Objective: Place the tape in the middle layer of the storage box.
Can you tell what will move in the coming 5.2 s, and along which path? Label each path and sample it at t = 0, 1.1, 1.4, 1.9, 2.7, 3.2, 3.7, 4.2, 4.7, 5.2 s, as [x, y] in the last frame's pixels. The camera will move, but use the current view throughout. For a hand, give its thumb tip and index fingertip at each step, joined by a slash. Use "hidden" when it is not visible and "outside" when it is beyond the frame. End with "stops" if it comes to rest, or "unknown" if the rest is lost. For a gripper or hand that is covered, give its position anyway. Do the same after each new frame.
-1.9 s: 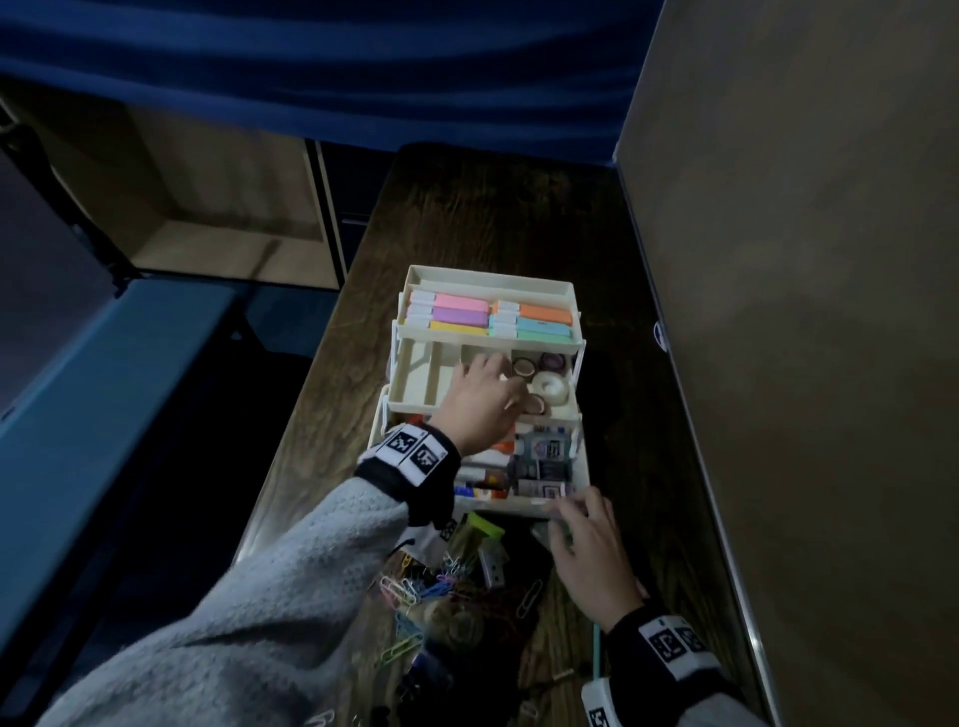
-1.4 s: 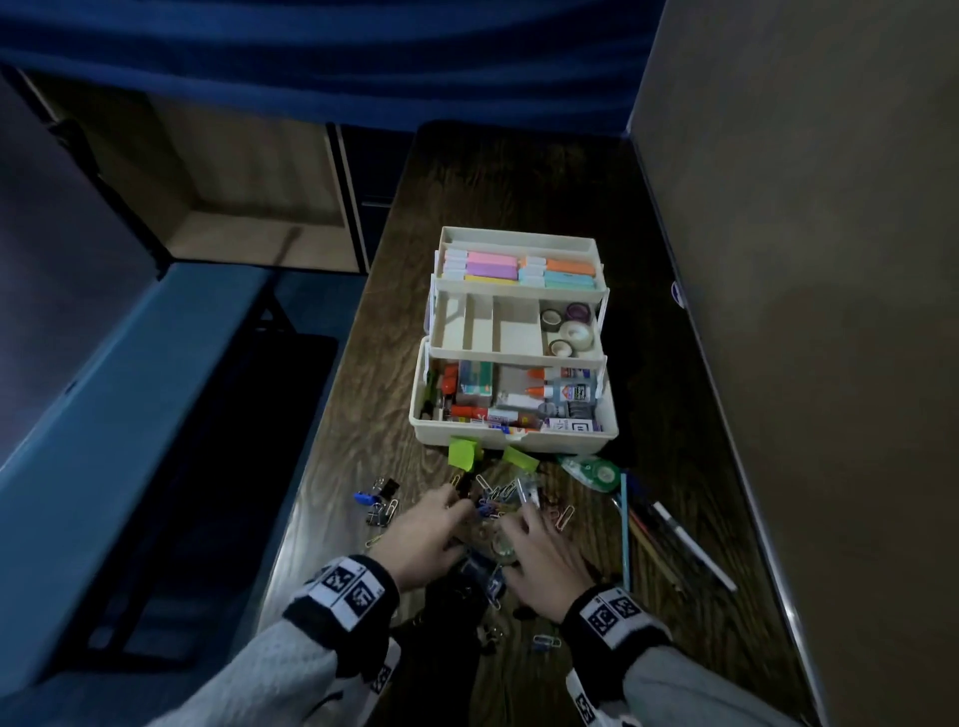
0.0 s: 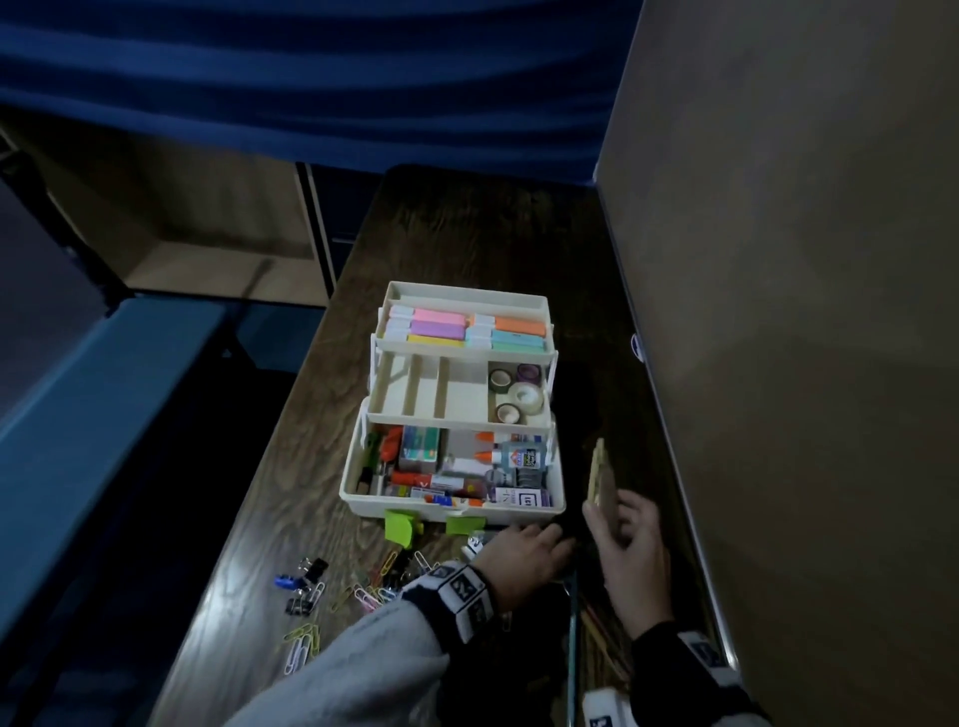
green correction tape dispenser: hidden [478, 411] [456, 385] [455, 398] [450, 380] [448, 371] [456, 388] [406, 399] [430, 414] [474, 394]
small white correction tape: [475, 544] [475, 544] [475, 544] [475, 544] [533, 483] [538, 422] [506, 381] [452, 381] [458, 372] hidden
left hand: [556, 561]/[568, 534] [448, 415]/[494, 391] [456, 413]/[493, 391] [433, 474]/[452, 434] [484, 399]/[473, 384] [483, 401]/[477, 378] [475, 398]/[477, 378] [437, 409]/[436, 394] [452, 427]/[455, 408] [485, 409]/[482, 384]
right hand: [585, 508]/[611, 494] [529, 485]/[523, 475] [545, 553]/[536, 545] [502, 561]/[507, 550] [538, 502]/[539, 503] [543, 437]/[543, 432] [508, 390]/[509, 393] [457, 377]/[469, 383] [466, 392]/[448, 361] [517, 398]/[499, 392]

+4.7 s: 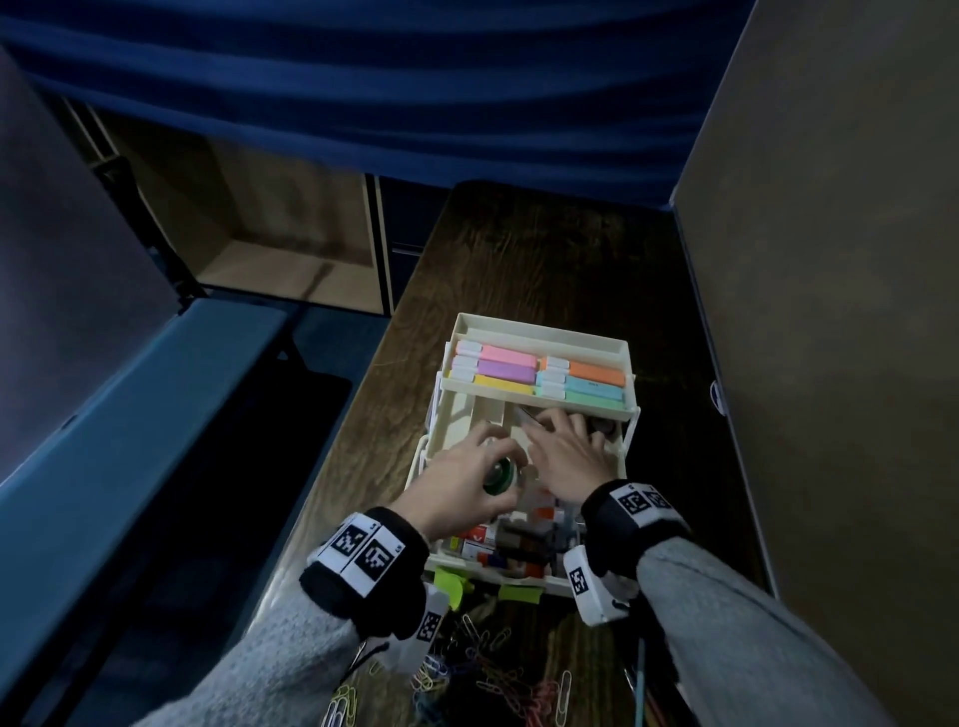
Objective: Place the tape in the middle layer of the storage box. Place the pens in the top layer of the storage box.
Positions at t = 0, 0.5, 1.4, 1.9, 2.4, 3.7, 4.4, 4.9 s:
green correction tape dispenser: [499, 475] [544, 450] [531, 444] stops
bunch of pens: outside outside outside hidden hidden [646, 717] [630, 699] [649, 662]
light blue pencil: [640, 682] [640, 682] [640, 682] [640, 682] [640, 682] outside outside outside
left hand: [521, 491]/[525, 469] [555, 467]/[552, 437] [528, 499]/[540, 465] [401, 638]/[410, 633] [386, 652]/[398, 655] [583, 701]/[554, 692] [586, 687]/[568, 694] [508, 630]/[513, 638]
right hand: [533, 444]/[516, 406] [595, 462]/[573, 452] [625, 595]/[604, 586] [627, 686]/[603, 678] [652, 701]/[628, 690] [644, 692]/[663, 680] [639, 688]/[649, 652] [675, 670]/[675, 667]

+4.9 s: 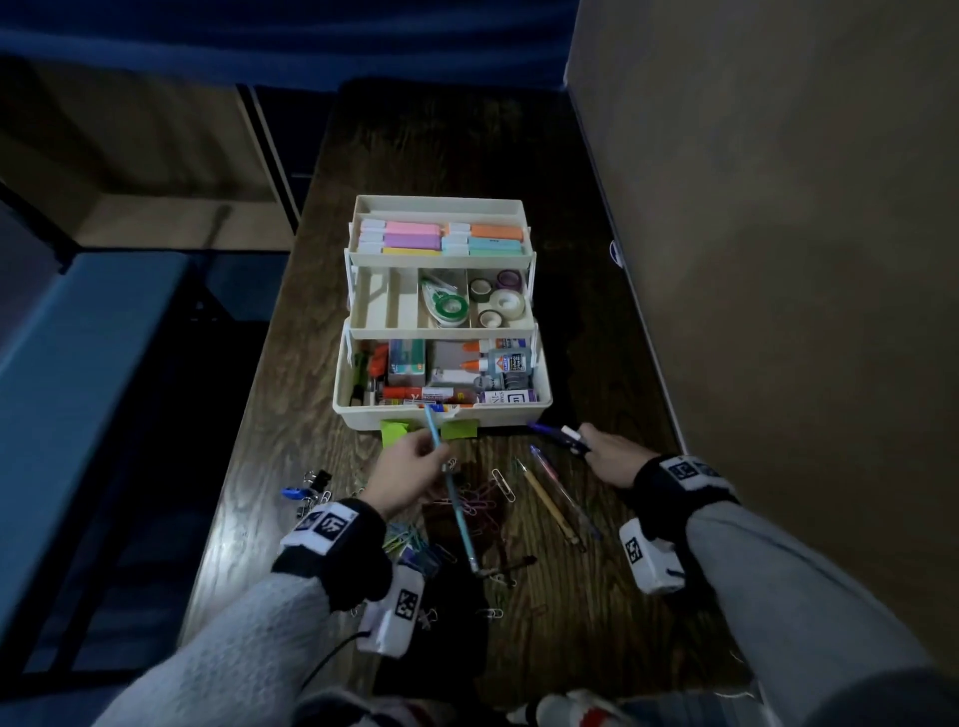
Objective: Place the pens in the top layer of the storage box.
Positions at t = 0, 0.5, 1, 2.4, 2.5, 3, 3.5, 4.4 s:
bunch of pens: [557, 438] [542, 475] [517, 486] [490, 415] [475, 430] [468, 300] [548, 187] [413, 199]
light blue pencil: [451, 487] [337, 490] [239, 533] [248, 457] [237, 456] [269, 385] [323, 193] [334, 157]
black pen: [502, 568] [502, 568] [502, 568] [272, 464] [273, 465] [287, 402] [332, 221] [341, 186]
left hand: [446, 446]/[451, 452] [342, 442]/[359, 440] [238, 486]/[254, 496] [306, 467]/[277, 480] [296, 466]/[271, 474] [325, 409]/[314, 402] [361, 248]/[347, 240] [364, 210]/[358, 204]
right hand: [586, 451]/[586, 450] [541, 501]/[556, 491] [532, 511]/[530, 495] [485, 448]/[492, 448] [474, 468]/[485, 467] [463, 337]/[465, 337] [533, 223]/[541, 223] [441, 202]/[443, 206]

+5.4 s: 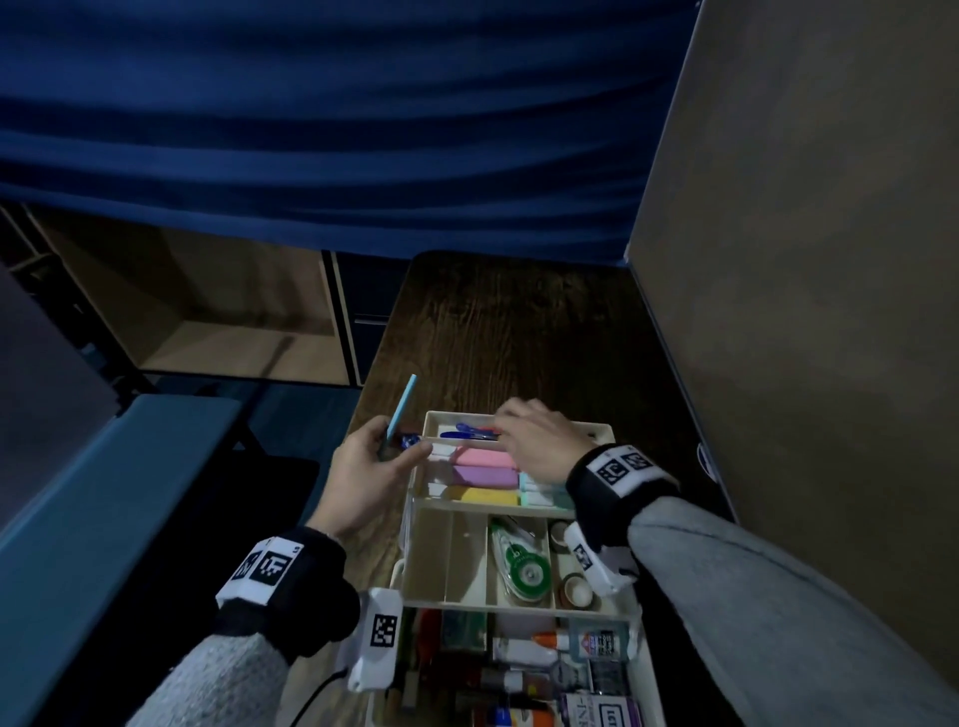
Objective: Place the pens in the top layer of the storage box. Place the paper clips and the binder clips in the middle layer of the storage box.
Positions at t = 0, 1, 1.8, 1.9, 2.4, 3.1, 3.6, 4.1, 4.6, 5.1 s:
bunch of pens: [477, 433] [553, 437] [515, 435] stops
light blue pencil: [399, 411] [391, 427] [449, 408] [477, 382] [502, 419] [518, 438] stops
black pen: [408, 442] [399, 460] [448, 454] [442, 450] [438, 422] [460, 431] hidden hidden hidden hidden
left hand: [429, 440]/[419, 437] [420, 465]/[408, 452] [474, 463]/[458, 442] [466, 460]/[450, 447] [450, 431]/[435, 417] [444, 444]/[448, 408] [416, 604]/[424, 604] outside outside outside
right hand: [504, 434]/[484, 420] [453, 447]/[457, 439] [439, 406]/[433, 409] [487, 359]/[477, 363] [526, 419]/[508, 414] [537, 438]/[534, 427] [573, 611]/[550, 600] outside outside outside

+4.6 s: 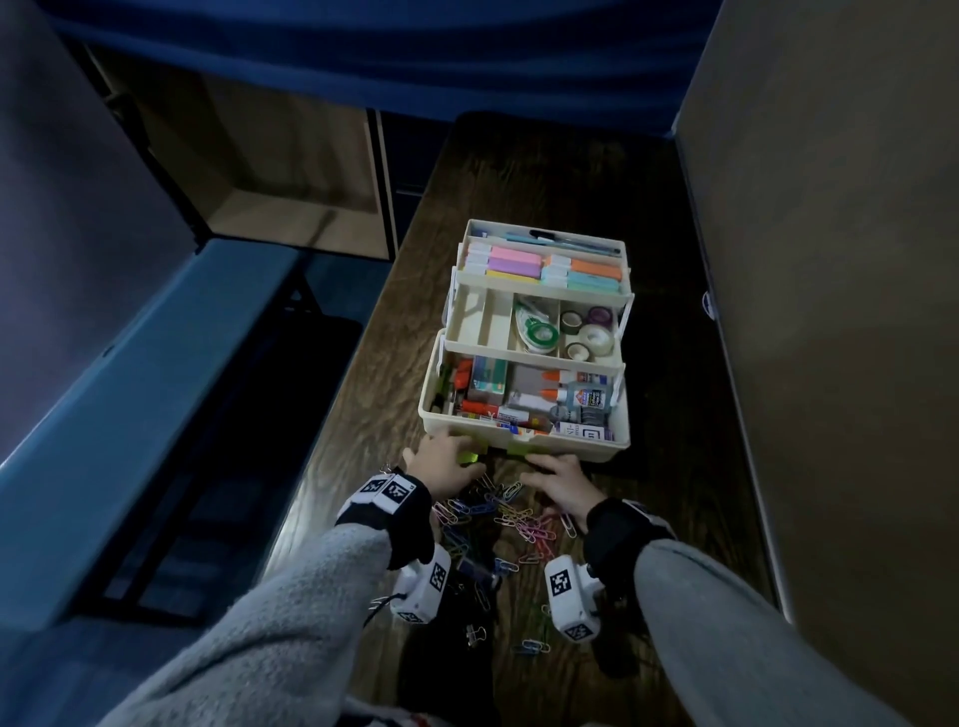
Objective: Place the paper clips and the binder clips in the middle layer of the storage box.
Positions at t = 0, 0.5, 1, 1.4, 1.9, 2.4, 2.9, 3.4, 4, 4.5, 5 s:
green sticky note pad: [468, 456] [451, 465] [486, 488] [486, 489] [491, 449] [521, 387] [521, 377] stops
green sticky note pad: [524, 457] [517, 462] [497, 478] [500, 480] [498, 439] [523, 385] [521, 377] stops
bunch of black binder clips: hidden hidden hidden hidden hidden hidden [466, 485] [466, 485] [488, 499] [501, 493] [512, 486]
left hand: [485, 466]/[482, 450] [446, 460]/[453, 445] [490, 467]/[498, 459] [487, 463]/[496, 459] [490, 448]/[499, 419] [455, 404]/[470, 404] [396, 419]/[412, 419] [413, 488]/[415, 487] [461, 504]/[466, 500] [467, 485]/[483, 461] [422, 461]/[422, 456]
right hand: [518, 470]/[523, 457] [524, 472]/[533, 481] [507, 483]/[511, 467] [505, 465]/[498, 465] [492, 454]/[510, 438] [528, 388]/[529, 385] [525, 390]/[528, 384] [495, 450]/[488, 447] [504, 507]/[505, 508] [490, 515]/[485, 491] [517, 485]/[504, 478]

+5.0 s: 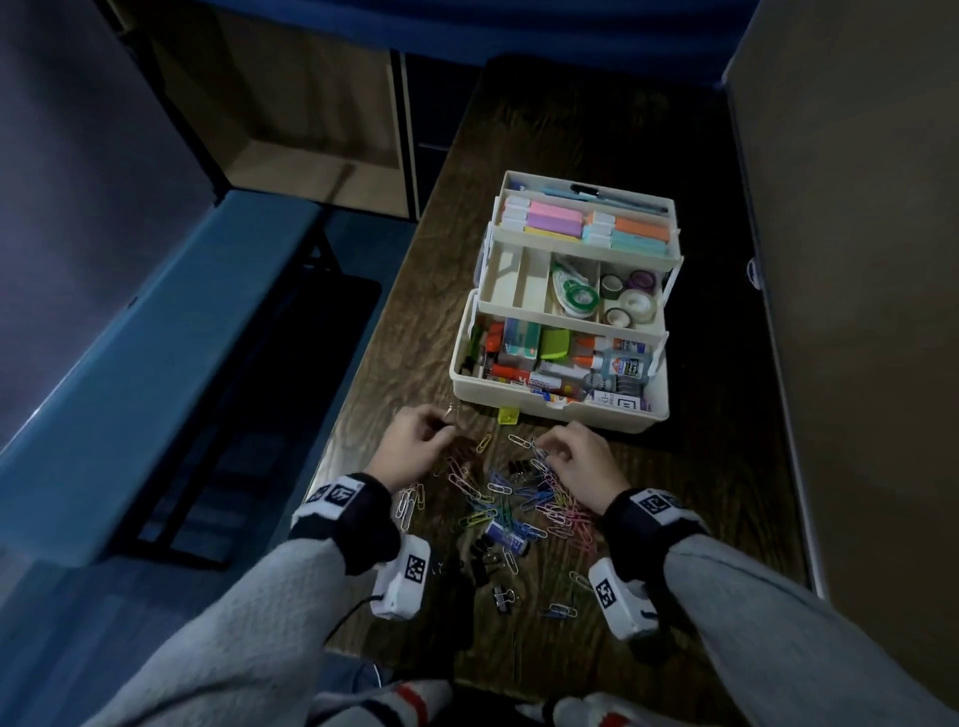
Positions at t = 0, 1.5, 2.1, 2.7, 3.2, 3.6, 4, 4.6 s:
bunch of black binder clips: hidden [399, 443] [414, 426] [420, 423] [504, 277] [520, 266] [518, 268] [532, 272]
bunch of black binder clips: [542, 454] [534, 461] [483, 551] [497, 507] [594, 307] [571, 301] [543, 282] [532, 282]
left hand: [452, 425]/[452, 420] [403, 413]/[384, 436] [431, 434]/[411, 415] [433, 412]/[416, 414] [525, 270]/[519, 288] [527, 270]/[516, 267] [513, 232]/[524, 260] [525, 242]/[530, 264]
right hand: [548, 454]/[534, 446] [525, 463]/[546, 473] [476, 569]/[482, 540] [495, 517]/[476, 497] [584, 284]/[577, 281] [561, 275]/[557, 277] [548, 261]/[541, 257] [569, 280]/[548, 265]

